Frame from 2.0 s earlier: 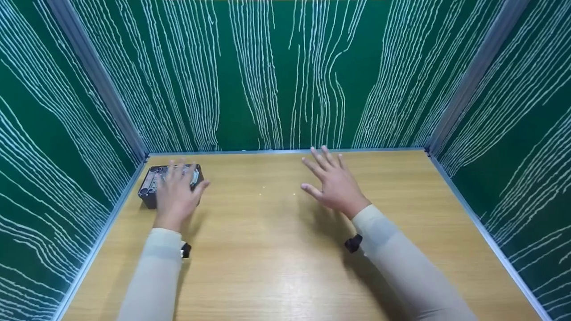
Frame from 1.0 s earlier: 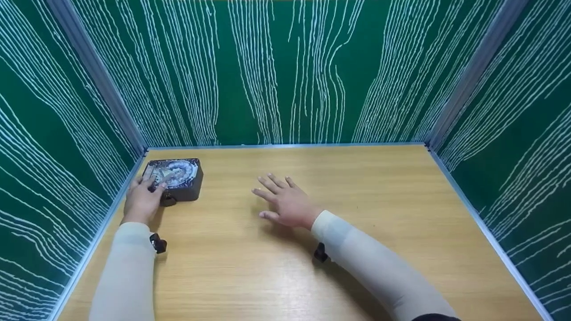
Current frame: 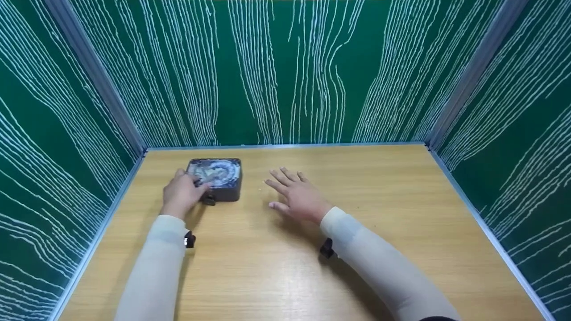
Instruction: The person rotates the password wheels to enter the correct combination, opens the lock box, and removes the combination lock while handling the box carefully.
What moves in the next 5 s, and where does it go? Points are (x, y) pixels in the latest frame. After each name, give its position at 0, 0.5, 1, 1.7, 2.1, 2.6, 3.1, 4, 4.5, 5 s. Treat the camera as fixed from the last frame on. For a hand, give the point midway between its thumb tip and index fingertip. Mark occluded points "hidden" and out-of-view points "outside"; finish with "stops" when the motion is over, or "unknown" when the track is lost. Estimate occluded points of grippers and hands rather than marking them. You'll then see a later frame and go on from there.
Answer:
dark tin box with illustrated lid: (214, 178) (261, 181) (282, 183) (286, 187) stops
small combination padlock: (209, 201) (256, 205) (281, 208) (284, 211) stops
left hand: (216, 179) (262, 183) (282, 189) (285, 192) (284, 193) (283, 194) (285, 192) (294, 215) stops
right hand: (278, 189) (292, 187) (310, 188) (314, 192) (314, 193) (315, 194) (316, 190) (308, 212) (304, 216) (301, 216)

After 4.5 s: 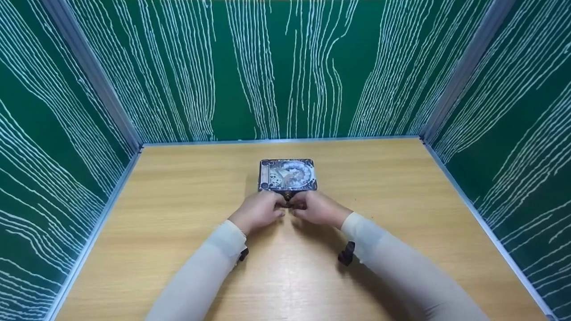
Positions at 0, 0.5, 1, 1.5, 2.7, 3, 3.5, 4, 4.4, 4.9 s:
small combination padlock: (287, 204) (286, 204) (286, 205) (287, 202) (290, 191) stops
left hand: (297, 208) (297, 208) (291, 204) (289, 201) (301, 191) stops
right hand: (302, 208) (300, 208) (300, 206) (301, 204) (302, 192) stops

